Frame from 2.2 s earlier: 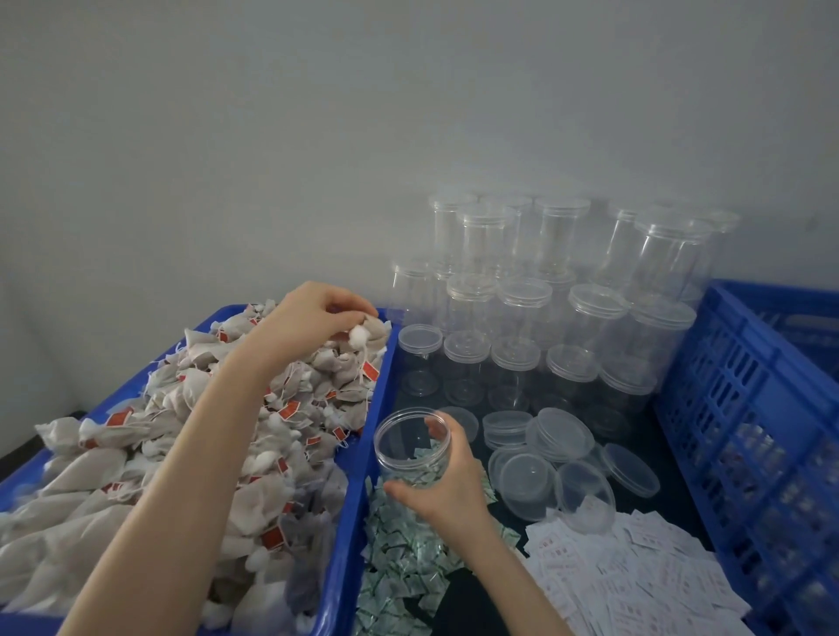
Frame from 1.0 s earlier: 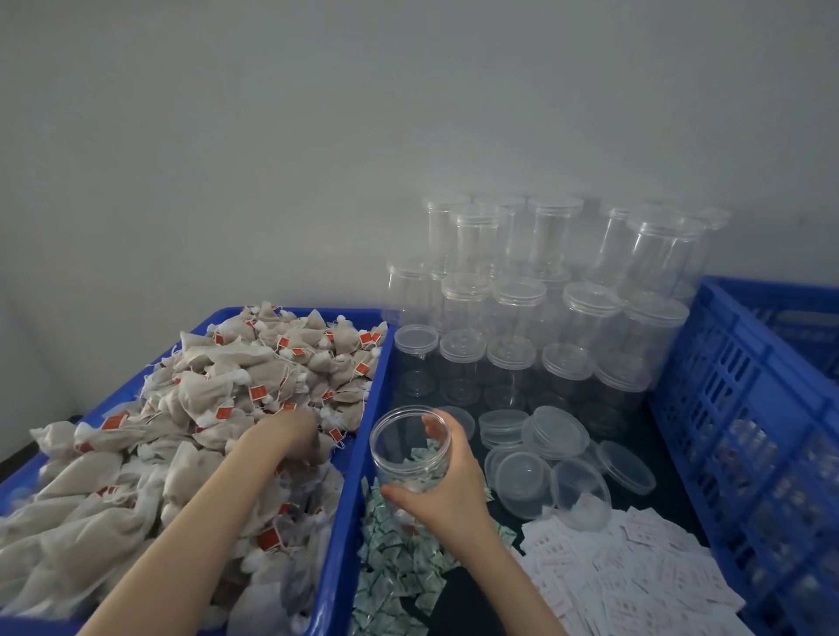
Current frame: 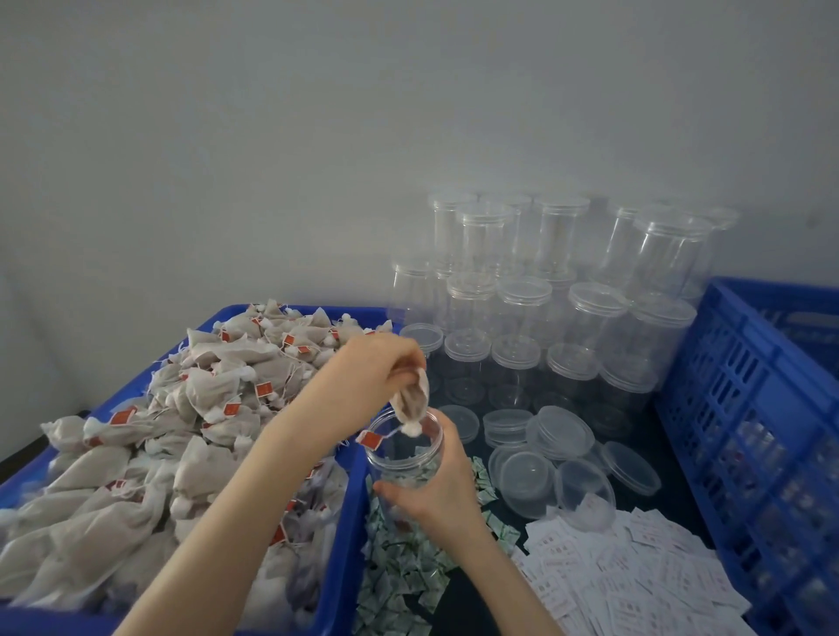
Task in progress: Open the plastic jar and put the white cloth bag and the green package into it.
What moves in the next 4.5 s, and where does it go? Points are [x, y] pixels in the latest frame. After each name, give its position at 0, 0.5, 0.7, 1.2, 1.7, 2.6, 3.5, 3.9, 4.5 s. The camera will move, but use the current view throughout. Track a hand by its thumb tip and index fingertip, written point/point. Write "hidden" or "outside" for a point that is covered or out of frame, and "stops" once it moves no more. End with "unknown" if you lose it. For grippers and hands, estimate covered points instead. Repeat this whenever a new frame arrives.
clear plastic jar: [405, 464] [415, 456] [411, 457] [417, 458] [402, 465] [410, 474] [417, 475] [418, 474] [433, 469]
white cloth bag with red tag: [410, 400] [412, 491] [409, 496] [414, 497] [402, 501] hidden hidden hidden hidden
white cloth bag with red tag: hidden hidden hidden hidden [390, 403] [407, 480] [417, 484] hidden hidden
white cloth bag with red tag: hidden hidden hidden hidden hidden hidden [402, 450] [423, 484] [441, 480]
left hand: [413, 368]/[420, 368] [358, 391]/[360, 386] [363, 452]/[357, 452] [341, 446]/[343, 438] [382, 393]/[391, 386] [319, 511]/[329, 506] [402, 422]/[426, 418] [339, 413]/[348, 380] [339, 421]/[332, 402]
right hand: [372, 487]/[410, 412] [376, 484]/[422, 408] [374, 486]/[419, 408] [379, 488]/[424, 413] [365, 496]/[407, 416] [378, 508]/[422, 425] [380, 513]/[425, 427] [384, 506]/[430, 425] [395, 498]/[442, 420]

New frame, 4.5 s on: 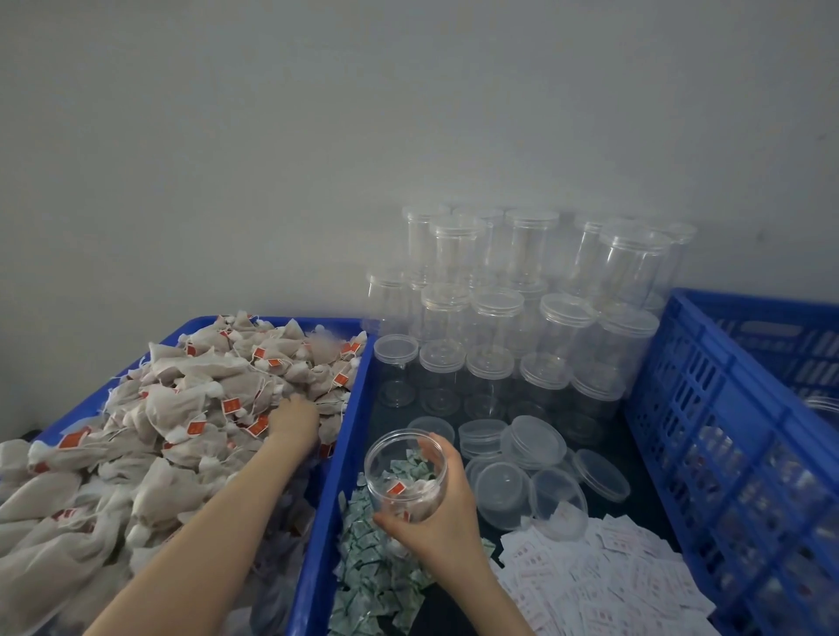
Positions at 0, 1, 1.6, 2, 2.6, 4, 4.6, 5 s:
clear plastic jar: [406, 485] [460, 494] [507, 507] [528, 519] [534, 529] [639, 541] [635, 541] [631, 541]
white cloth bag with red tag: hidden [462, 476] [499, 490] [522, 502] [526, 512] [627, 517] [625, 518] [620, 520]
left hand: [312, 436]/[305, 417] [456, 449]/[482, 456] [428, 427]/[459, 421] [417, 531]/[423, 515] [427, 515]/[434, 515] [561, 591]/[557, 568] [562, 560]/[567, 565] [539, 494]/[547, 486]
right hand: [367, 518]/[415, 435] [419, 518]/[462, 445] [465, 543]/[516, 460] [489, 554]/[537, 474] [491, 569]/[541, 485] [582, 559]/[650, 488] [581, 557]/[652, 493] [575, 560]/[647, 496]

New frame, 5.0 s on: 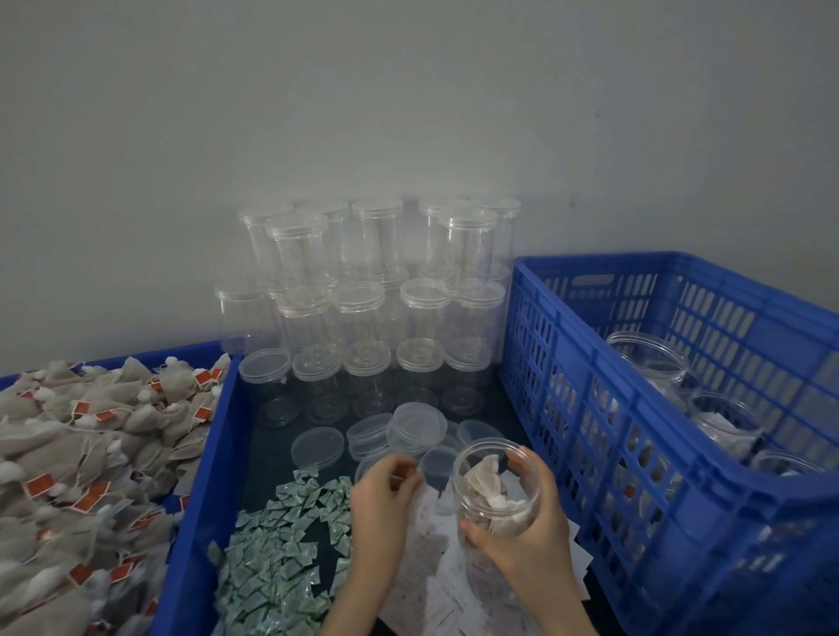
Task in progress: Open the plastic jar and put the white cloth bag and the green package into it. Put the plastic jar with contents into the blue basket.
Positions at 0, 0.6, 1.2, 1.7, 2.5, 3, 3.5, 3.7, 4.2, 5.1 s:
clear plastic jar: [496, 498] [481, 505] [479, 501] [467, 486] [459, 439] [775, 278] [725, 407] [725, 413] [741, 431] [709, 419]
small green packet: [397, 481] hidden hidden hidden hidden [724, 275] hidden hidden hidden hidden
white printed paper label: hidden [480, 493] [471, 478] [458, 461] [450, 411] [782, 228] [704, 389] [715, 404] [730, 424] [723, 421]
left hand: [419, 478]/[423, 468] [473, 455]/[488, 429] [458, 471]/[461, 454] [462, 441]/[448, 459] [475, 450]/[444, 378] [492, 445]/[506, 414] [503, 457]/[521, 436] [496, 461]/[519, 445] [499, 473]/[519, 451] [337, 354]/[306, 326]
right hand: [452, 532]/[504, 453] [430, 544]/[471, 459] [419, 543]/[475, 450] [408, 522]/[462, 435] [436, 466]/[459, 358] [762, 256]/[816, 181] [703, 426]/[709, 356] [715, 446]/[711, 362] [734, 476]/[697, 372] [402, 391]/[403, 345]

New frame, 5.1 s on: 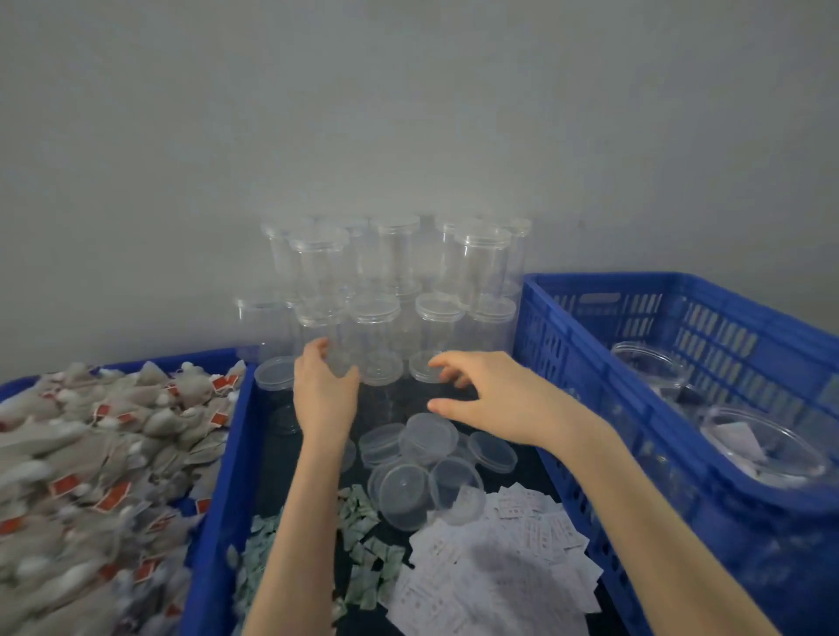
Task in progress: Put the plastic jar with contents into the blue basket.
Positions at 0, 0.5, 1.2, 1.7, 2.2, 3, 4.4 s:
clear plastic jar: [321, 271] [321, 271] [386, 351] [408, 454] [413, 439] [398, 430] [397, 455]
clear plastic jar lid: [319, 239] [319, 239] [374, 314] [406, 404] [408, 405] [394, 388] [361, 380]
left hand: [355, 365]/[326, 337] [357, 291]/[282, 258] [414, 389]/[378, 340] [427, 436]/[400, 355] [450, 415]/[394, 366] [406, 424]/[377, 330] [381, 364]/[359, 352]
right hand: [423, 401]/[422, 357] [380, 433]/[373, 417] [423, 367]/[423, 346] [391, 512]/[398, 437] [377, 477]/[395, 440] [368, 471]/[408, 399] [361, 501]/[414, 425]

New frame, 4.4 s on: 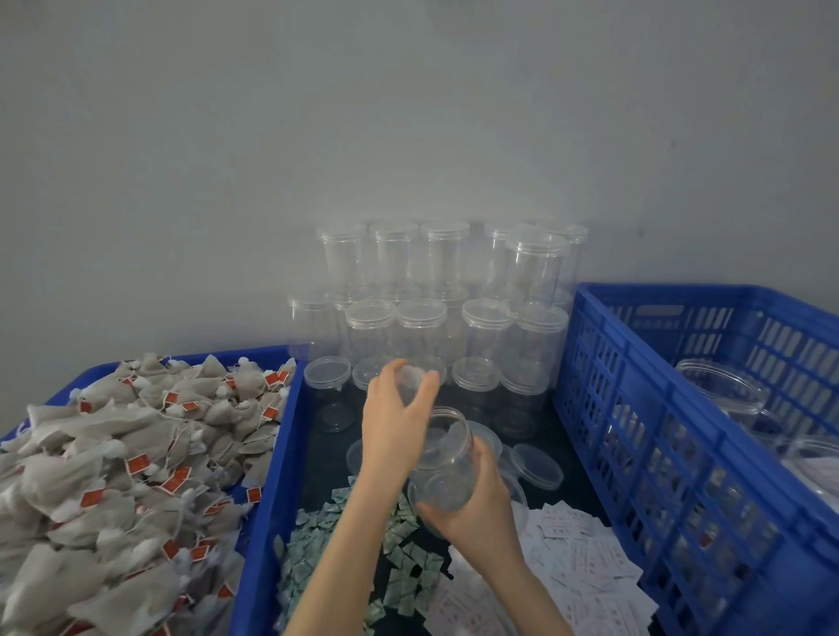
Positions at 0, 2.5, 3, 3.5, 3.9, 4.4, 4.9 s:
clear plastic jar: [443, 462] [316, 496] [311, 502] [305, 498] [309, 494] [314, 490] [311, 497]
clear plastic jar lid: [412, 384] [387, 440] stops
white cloth bag with red tag: hidden hidden hidden [274, 398] [300, 526] stops
left hand: [432, 369]/[409, 356] [263, 488]/[251, 490] [234, 493]/[235, 482] [283, 397]/[278, 386] [259, 419]/[268, 403] [141, 478]/[140, 464] [231, 375]/[243, 360]
right hand: [406, 504]/[460, 432] [280, 568]/[322, 464] [272, 579]/[317, 472] [269, 567]/[310, 469] [273, 563]/[313, 467] [275, 564]/[321, 461] [274, 565]/[317, 469]

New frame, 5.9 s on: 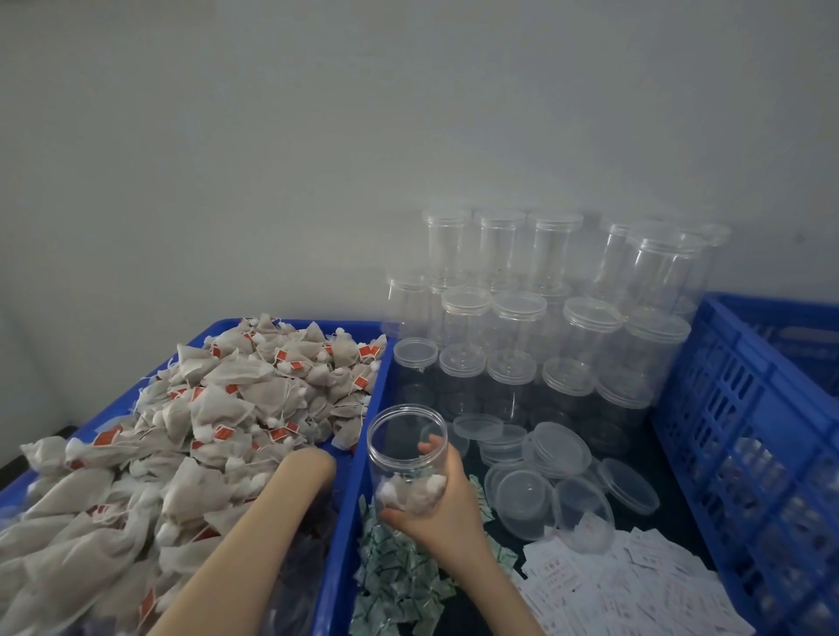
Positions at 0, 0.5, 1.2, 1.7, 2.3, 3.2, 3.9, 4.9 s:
clear plastic jar: [408, 463] [405, 466] [401, 471] [407, 467] [408, 468] [413, 469] [417, 463] [431, 460]
white cloth bag with red tag: hidden hidden [398, 402] [406, 491] [408, 494] [413, 496] hidden hidden
white cloth bag with red tag: hidden hidden hidden hidden hidden hidden [420, 449] [432, 461]
left hand: [320, 490]/[318, 477] [303, 470]/[308, 456] [387, 373]/[398, 373] [321, 403]/[328, 391] [322, 446]/[311, 436] [344, 441]/[340, 446] [417, 424]/[430, 415] [310, 501]/[309, 484]
right hand: [372, 513]/[417, 436] [373, 521]/[415, 442] [365, 521]/[410, 438] [371, 523]/[414, 440] [370, 525]/[416, 440] [377, 523]/[415, 444] [377, 511]/[421, 440] [391, 516]/[441, 436]

